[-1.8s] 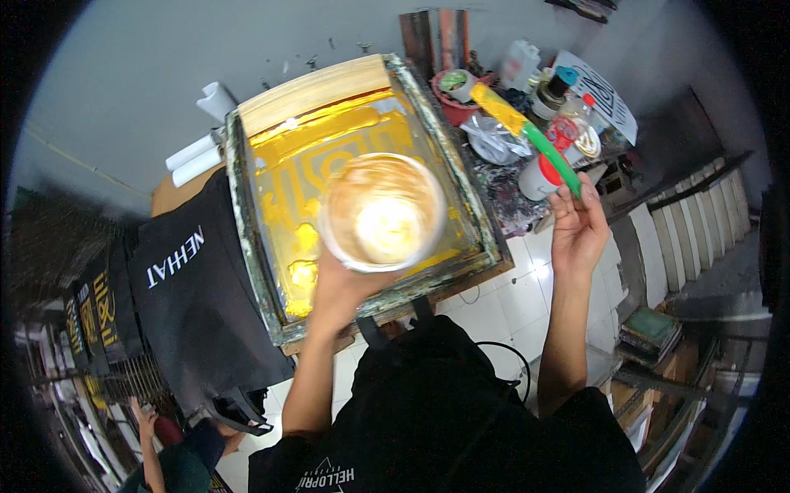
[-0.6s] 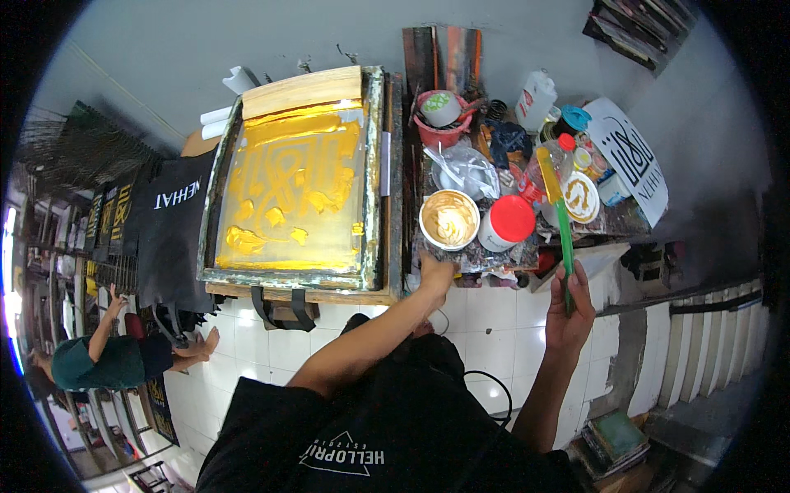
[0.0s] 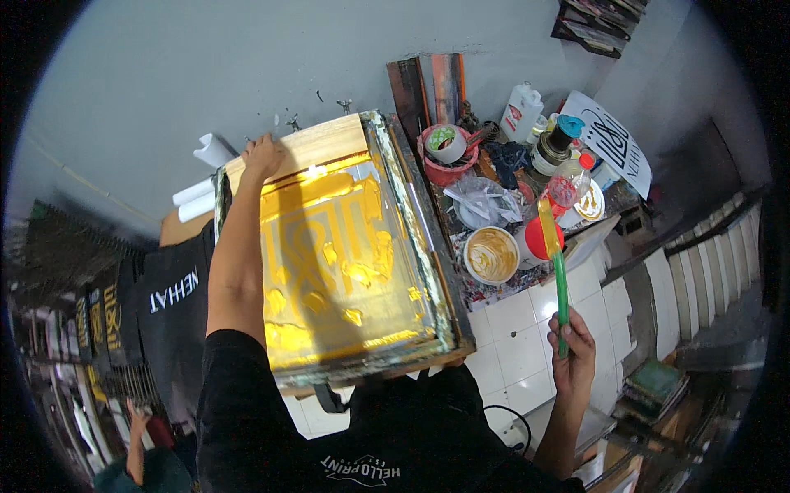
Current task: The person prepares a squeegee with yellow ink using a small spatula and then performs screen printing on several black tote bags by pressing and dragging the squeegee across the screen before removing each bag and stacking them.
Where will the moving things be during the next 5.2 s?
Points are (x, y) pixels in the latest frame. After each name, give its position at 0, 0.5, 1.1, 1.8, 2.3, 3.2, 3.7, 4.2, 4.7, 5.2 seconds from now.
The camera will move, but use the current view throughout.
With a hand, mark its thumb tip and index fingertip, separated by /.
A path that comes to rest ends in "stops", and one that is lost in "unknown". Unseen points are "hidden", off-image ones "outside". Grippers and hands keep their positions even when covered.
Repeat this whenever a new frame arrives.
green spatula: (557, 261) (499, 276) (460, 228) (451, 221) (466, 229) (465, 229) (334, 148) (234, 178) (281, 198) (311, 184)
wooden squeegee: (300, 150) (316, 154) (319, 153) (316, 154) (318, 153) (300, 147) (222, 184) (220, 232) (219, 237) (229, 245)
left hand: (286, 148)/(275, 136) (299, 153)/(291, 144) (299, 153)/(293, 142) (299, 152)/(291, 139) (299, 153)/(296, 144) (278, 154)/(277, 140) (209, 203)/(210, 183) (198, 233)/(221, 217) (198, 237)/(224, 222) (208, 246)/(231, 232)
right hand: (567, 326)/(564, 305) (491, 353)/(496, 330) (458, 299)/(459, 279) (454, 284)/(454, 268) (466, 293)/(467, 278) (464, 296)/(464, 281) (367, 211)/(365, 190) (274, 217)/(271, 196) (315, 236)/(311, 217) (346, 234)/(343, 216)

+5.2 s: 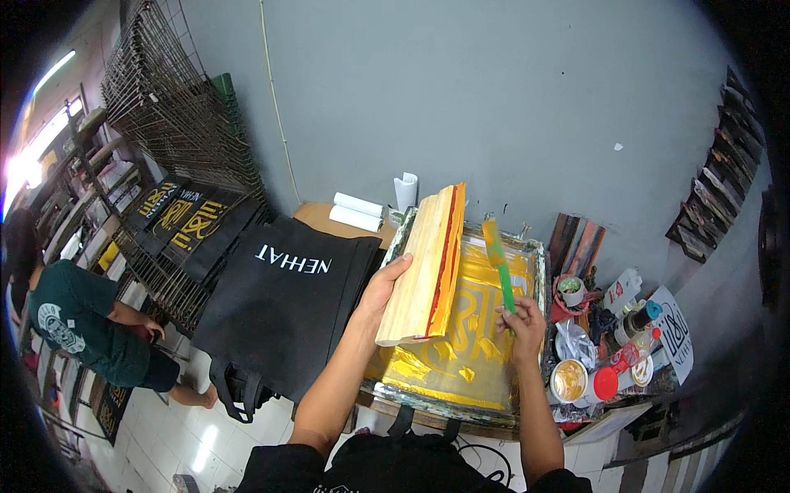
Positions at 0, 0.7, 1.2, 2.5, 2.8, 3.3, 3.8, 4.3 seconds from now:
green spatula: (501, 265) (484, 300) (532, 304) (540, 196) (538, 218) (521, 269) (497, 310) (456, 326)
wooden squeegee: (423, 266) (419, 270) (435, 273) (448, 257) (459, 244) (470, 230) (460, 220) (379, 211)
left hand: (408, 255)/(430, 259) (408, 262)/(429, 273) (420, 259)/(432, 252) (420, 267)/(425, 242) (432, 250)/(440, 226) (449, 231)/(457, 212) (439, 221)/(448, 205) (361, 217)/(359, 195)
right hand: (506, 311)/(508, 298) (502, 312)/(494, 314) (533, 329)/(532, 323) (564, 223)/(567, 225) (565, 242)/(569, 241) (549, 286)/(554, 284) (526, 323)/(530, 318) (489, 345)/(486, 333)

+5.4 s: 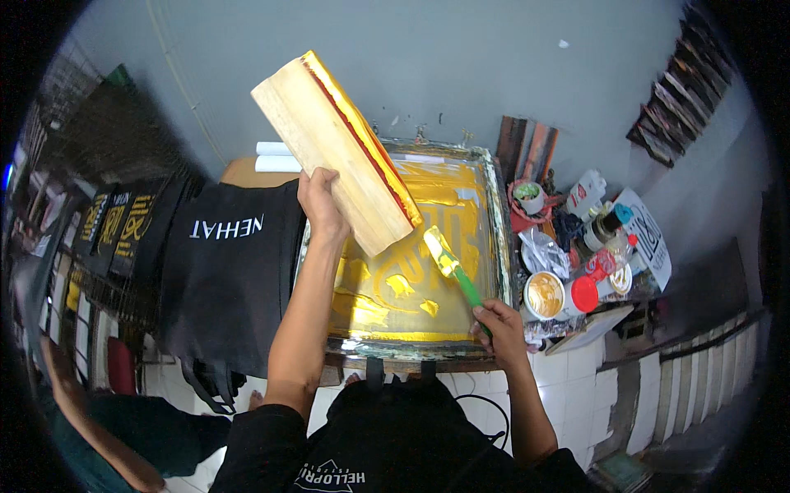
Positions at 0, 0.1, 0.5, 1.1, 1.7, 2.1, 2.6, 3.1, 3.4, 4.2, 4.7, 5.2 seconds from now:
green spatula: (456, 270) (455, 270) (456, 266) (442, 176) (490, 127) (440, 244) (465, 244) (453, 226) (436, 235) (457, 219) (442, 225) (446, 268)
wooden squeegee: (336, 150) (344, 152) (359, 157) (367, 152) (346, 155) (261, 160) (324, 254) (338, 257) (347, 238) (344, 254) (345, 251) (359, 228)
left hand: (330, 174)/(326, 154) (340, 175)/(335, 156) (359, 186)/(352, 164) (368, 203)/(359, 182) (341, 210)/(338, 190) (289, 203)/(283, 182) (330, 232)/(340, 220) (345, 236)/(354, 220) (353, 216)/(362, 205) (349, 219)/(358, 214) (352, 218)/(358, 210) (367, 197)/(371, 193)
right hand: (477, 310)/(474, 309) (475, 310)/(471, 311) (475, 302)/(471, 306) (462, 226)/(457, 234) (513, 196)/(503, 202) (461, 278)/(462, 253) (485, 269)/(482, 259) (474, 245)/(467, 248) (467, 258)/(458, 264) (481, 239)/(474, 244) (475, 237)/(470, 245) (494, 287)/(486, 293)

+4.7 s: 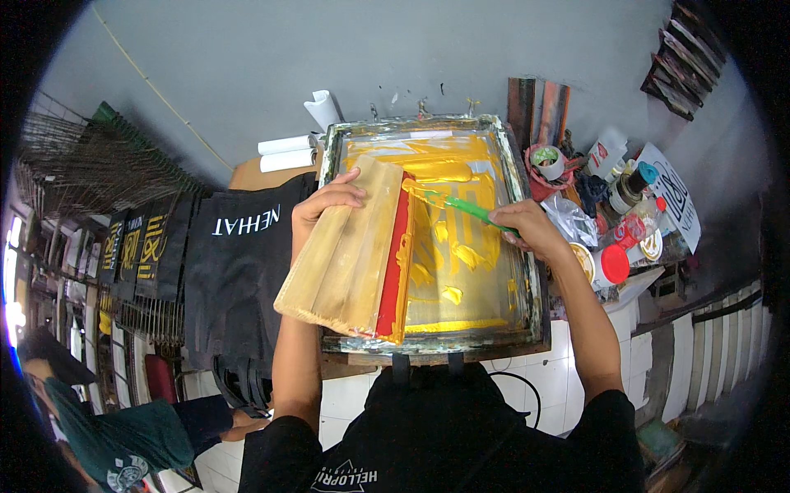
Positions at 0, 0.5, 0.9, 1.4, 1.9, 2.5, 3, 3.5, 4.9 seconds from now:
green spatula: (457, 205) (463, 254) (493, 259) (475, 151) (447, 189) (479, 174) (456, 214) (453, 221) hidden
wooden squeegee: (352, 250) (366, 223) (365, 194) (349, 132) (387, 177) (395, 182) (387, 189) (400, 192) (414, 246)
left hand: (354, 214)/(360, 205) (369, 189)/(373, 183) (357, 176)/(361, 169) (334, 150)/(336, 131) (353, 166)/(378, 153) (363, 169)/(389, 160) (361, 177)/(389, 168) (370, 174)/(396, 167) (422, 250)/(437, 222)
right hand: (493, 215)/(489, 223) (517, 272)/(509, 278) (541, 282)/(524, 287) (499, 199)/(498, 178) (459, 216)/(461, 198) (495, 219)/(491, 204) (474, 228)/(464, 231) (462, 255)/(465, 232) (510, 240)/(510, 198)

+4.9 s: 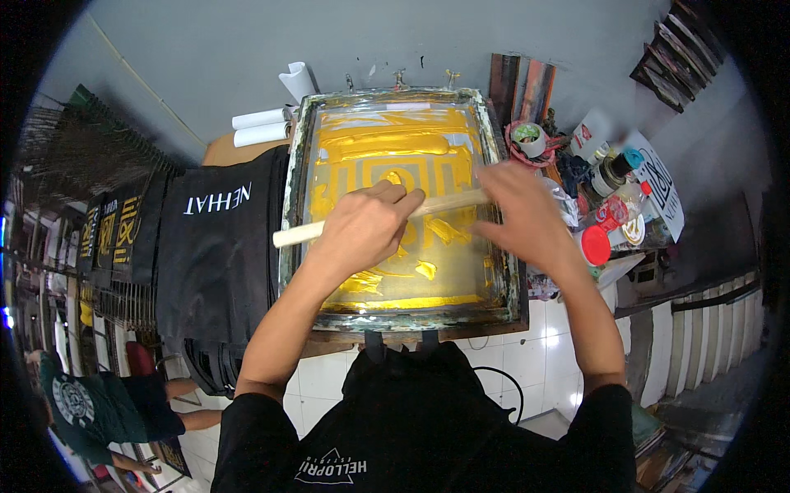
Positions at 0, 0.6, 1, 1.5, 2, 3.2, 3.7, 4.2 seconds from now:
wooden squeegee: (389, 217) (391, 114) (389, 109) (386, 134) (391, 121) (389, 244) (389, 300) (382, 295)
left hand: (398, 220)/(414, 192) (339, 119)/(339, 110) (343, 114)/(336, 109) (341, 142)/(334, 134) (344, 127)/(338, 119) (330, 252)/(325, 238) (329, 311)/(326, 288) (323, 327)/(236, 289)
right hand: (490, 214)/(492, 169) (442, 121)/(453, 110) (436, 113)/(448, 100) (426, 147)/(456, 133) (425, 132)/(453, 117) (439, 252)/(467, 236) (466, 305)/(469, 290) (481, 294)/(477, 280)

